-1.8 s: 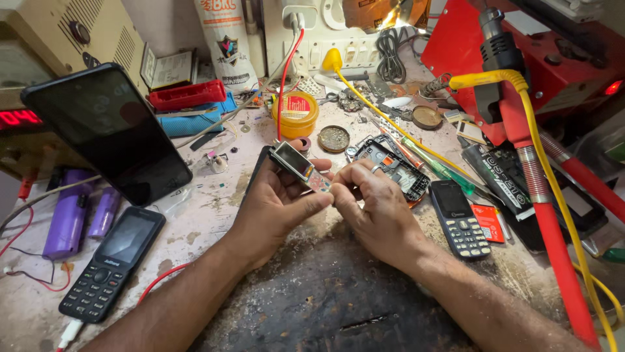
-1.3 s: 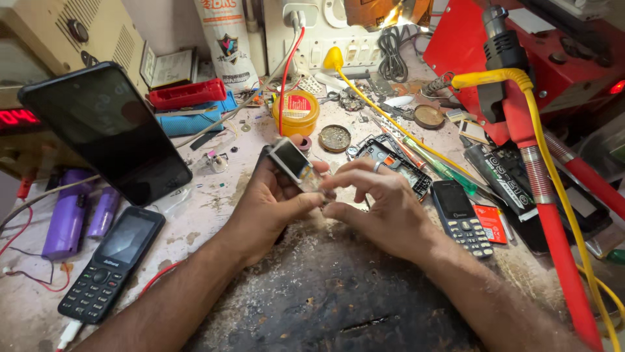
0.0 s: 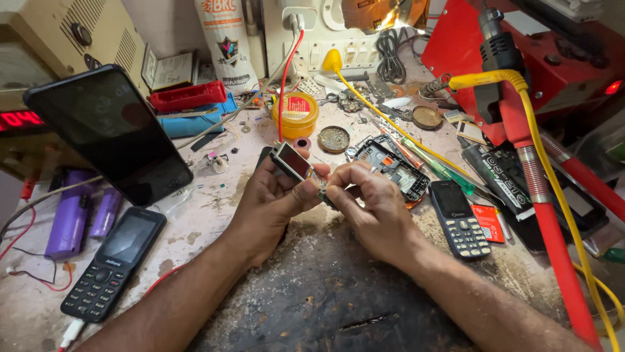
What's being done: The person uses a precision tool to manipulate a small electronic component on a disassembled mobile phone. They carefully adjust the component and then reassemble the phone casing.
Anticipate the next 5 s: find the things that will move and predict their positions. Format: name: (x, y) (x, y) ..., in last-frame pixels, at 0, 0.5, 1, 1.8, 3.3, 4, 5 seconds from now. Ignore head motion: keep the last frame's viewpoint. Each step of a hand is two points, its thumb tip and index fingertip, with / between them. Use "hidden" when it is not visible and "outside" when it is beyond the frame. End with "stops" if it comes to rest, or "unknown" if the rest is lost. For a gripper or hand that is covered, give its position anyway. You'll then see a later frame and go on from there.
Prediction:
phone circuit board with small screen: (305, 174) (308, 178) (307, 175) (310, 173) (319, 179) (317, 175) (313, 178)
left hand: (311, 181)/(307, 155) (319, 192)/(312, 160) (322, 190)/(314, 159) (313, 179)/(313, 154) (323, 186)/(322, 158) (316, 181)/(319, 153) (312, 177)/(309, 149)
right hand: (330, 192)/(335, 192) (328, 199)/(328, 190) (331, 189)/(336, 186) (333, 193)/(330, 184) (347, 173)/(345, 184) (355, 167)/(351, 175) (341, 192)/(335, 183)

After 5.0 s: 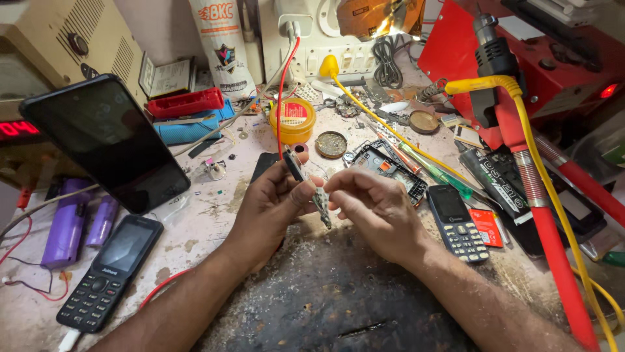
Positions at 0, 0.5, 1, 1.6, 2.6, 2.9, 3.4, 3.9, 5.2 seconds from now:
phone circuit board with small screen: (309, 186) (312, 187) (313, 186) (317, 189) (319, 190) (323, 195) (321, 192) (319, 191) (311, 180)
white keypad dome sheet: (321, 200) (330, 192) (330, 191) (333, 193) (337, 196) (338, 197) (343, 193) stops
left hand: (307, 185)/(304, 157) (315, 192)/(309, 155) (314, 195)/(313, 164) (321, 207)/(319, 173) (331, 216)/(324, 168) (335, 225)/(332, 177) (332, 219)/(329, 175) (331, 213)/(323, 172) (319, 197)/(320, 161)
right hand: (336, 199)/(330, 191) (336, 195)/(343, 175) (331, 196)/(335, 182) (338, 188)/(342, 191) (339, 191)/(333, 182) (338, 188)/(336, 175) (345, 178)/(343, 183) (351, 172)/(348, 180) (356, 169)/(350, 179)

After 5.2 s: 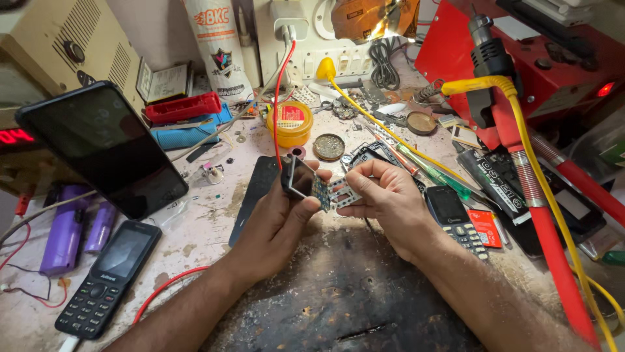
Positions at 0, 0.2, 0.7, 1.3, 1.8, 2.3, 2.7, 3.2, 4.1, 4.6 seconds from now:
phone circuit board with small screen: (308, 184) (307, 185) (301, 179) (307, 180) (304, 179) (300, 177) (304, 181) (300, 181) (319, 207) (331, 225)
white keypad dome sheet: (342, 193) (341, 193) (335, 199) (341, 185) (345, 187) (341, 185) (336, 188) (349, 185) (383, 158) (375, 168)
left hand: (316, 200)/(316, 165) (320, 204)/(318, 172) (312, 197)/(310, 166) (321, 203)/(316, 161) (312, 197)/(313, 161) (306, 192)/(310, 158) (315, 202)/(313, 167) (302, 192)/(312, 169) (317, 217)/(306, 169) (331, 240)/(310, 177)
right hand: (352, 173)/(347, 183) (350, 173)/(346, 183) (341, 188)/(328, 186) (333, 200)/(346, 158) (337, 197)/(344, 158) (340, 198)/(334, 169) (333, 204)/(333, 170) (343, 194)/(350, 161) (387, 157)/(384, 143) (381, 169)/(376, 158)

